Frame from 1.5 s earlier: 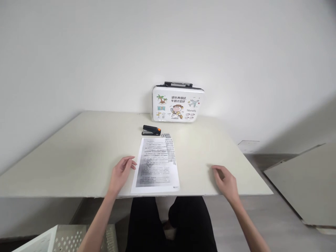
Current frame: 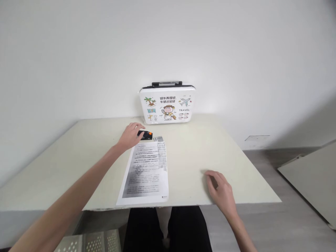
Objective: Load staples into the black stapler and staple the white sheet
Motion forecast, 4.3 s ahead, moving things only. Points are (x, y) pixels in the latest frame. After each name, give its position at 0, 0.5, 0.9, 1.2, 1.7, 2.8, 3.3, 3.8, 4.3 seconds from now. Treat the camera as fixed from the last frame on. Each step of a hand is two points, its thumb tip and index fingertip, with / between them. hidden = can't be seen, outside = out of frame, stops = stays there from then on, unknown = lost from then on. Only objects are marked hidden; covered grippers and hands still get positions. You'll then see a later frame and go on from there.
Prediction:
bunch of silver staple strips: (160, 139) (160, 139) (160, 139) (160, 139) (160, 139) (162, 137) (162, 138) (163, 138) (167, 140)
left hand: (143, 132)/(145, 129) (150, 137)/(152, 137) (160, 139)/(157, 137) (163, 140)/(159, 134) (162, 140)/(157, 134) (163, 139)/(164, 133) (162, 139)/(164, 134) (163, 138)/(167, 134) (164, 133)/(166, 130)

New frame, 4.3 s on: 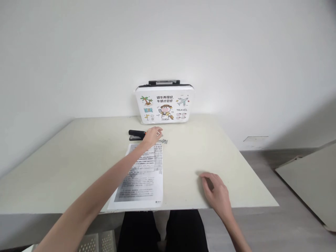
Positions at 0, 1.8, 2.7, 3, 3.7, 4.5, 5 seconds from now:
bunch of silver staple strips: (164, 141) (164, 141) (166, 142) (169, 142) (183, 189) outside outside
silver staple strip: hidden (162, 134) (189, 170) (190, 169) (183, 182) outside outside
left hand: (161, 134)/(162, 131) (164, 134)/(162, 132) (167, 143)/(165, 139) (170, 142)/(169, 141) (168, 171)/(175, 174) outside outside
right hand: (204, 179)/(201, 178) (205, 179)/(201, 177) (190, 162)/(189, 161) (190, 162)/(191, 161) (185, 176)/(180, 177) outside outside

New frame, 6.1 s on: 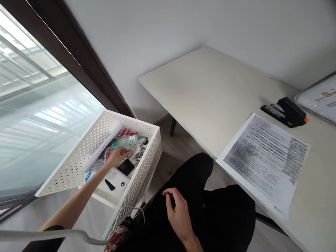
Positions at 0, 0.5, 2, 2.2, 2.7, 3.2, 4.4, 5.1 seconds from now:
small cardboard staple box: (132, 151) (186, 146) (316, 196) (313, 199) (309, 193) outside hidden hidden
single silver staple strip: hidden hidden hidden hidden (284, 193) (315, 188) (298, 122) (279, 116)
small block of silver staples: hidden hidden hidden hidden (283, 193) (311, 186) (300, 123) (292, 121)
left hand: (135, 152)/(128, 154) (192, 155)/(192, 152) outside outside/(335, 222) outside outside unknown
right hand: (168, 195)/(163, 197) (213, 206)/(204, 204) (300, 200)/(296, 196) (297, 199)/(296, 198) (291, 195)/(281, 190) (321, 194)/(308, 188) (298, 125)/(300, 128) outside/(334, 164)

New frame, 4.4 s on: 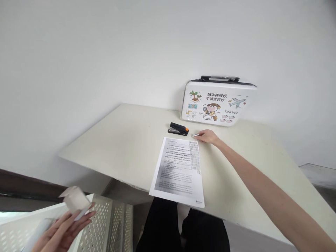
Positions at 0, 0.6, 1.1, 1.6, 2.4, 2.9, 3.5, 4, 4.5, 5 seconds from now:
single silver staple strip: (195, 136) (186, 135) stops
right hand: (194, 138)/(197, 139) (221, 154)/(219, 152) (235, 167)/(232, 165) (235, 167)/(232, 166) (231, 159)/(227, 160) (225, 150)/(221, 150) (225, 150)/(222, 151) (225, 150)/(221, 151) (221, 152)/(217, 152) (223, 151)/(218, 150)

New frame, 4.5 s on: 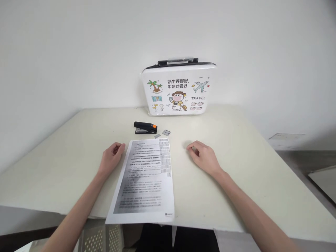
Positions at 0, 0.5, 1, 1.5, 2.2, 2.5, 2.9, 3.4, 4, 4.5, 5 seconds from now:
black stapler: (145, 128) (145, 128) (145, 128) (145, 128) (148, 124) (180, 145) (209, 164) stops
left hand: (126, 145)/(124, 151) (125, 146)/(124, 153) (127, 147)/(126, 153) (131, 141)/(131, 144) (146, 124)/(146, 120) (179, 144)/(177, 139) (211, 166)/(207, 160) (202, 171)/(203, 156) (200, 169)/(197, 164) (182, 163)/(182, 160) (158, 133)/(157, 134)
right hand: (192, 150)/(188, 150) (193, 148)/(190, 148) (192, 149)/(188, 148) (189, 148)/(187, 149) (190, 146)/(187, 148) (197, 140)/(195, 144) (220, 142)/(212, 146) (215, 142)/(212, 148) (217, 141)/(212, 146) stops

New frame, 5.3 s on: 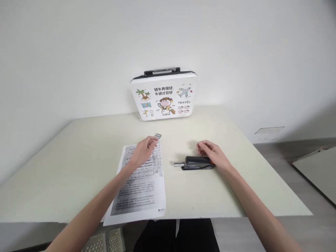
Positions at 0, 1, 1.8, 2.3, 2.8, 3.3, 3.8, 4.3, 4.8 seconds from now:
black stapler: (198, 163) (198, 163) (197, 164) (197, 167) (196, 167) (194, 170) (195, 179) (196, 186) (185, 187)
white printed sheet: (138, 181) (138, 181) (138, 181) (138, 181) (138, 181) (140, 180) (156, 189) (159, 191) (160, 191)
single silver staple strip: (150, 143) (179, 163) (179, 171) hidden hidden hidden hidden hidden hidden
left hand: (155, 142)/(157, 141) (179, 165)/(181, 164) (177, 176)/(179, 172) (190, 177)/(185, 174) (189, 174)/(182, 173) (155, 228)/(158, 189) (160, 226)/(182, 208) (173, 243)/(187, 219) (186, 203)/(184, 165)
right hand: (199, 142)/(198, 148) (198, 144)/(198, 149) (199, 144)/(197, 149) (198, 146)/(194, 150) (197, 146)/(195, 151) (193, 151)/(194, 158) (196, 161)/(198, 170) (198, 170)/(200, 178) (176, 166)/(174, 165)

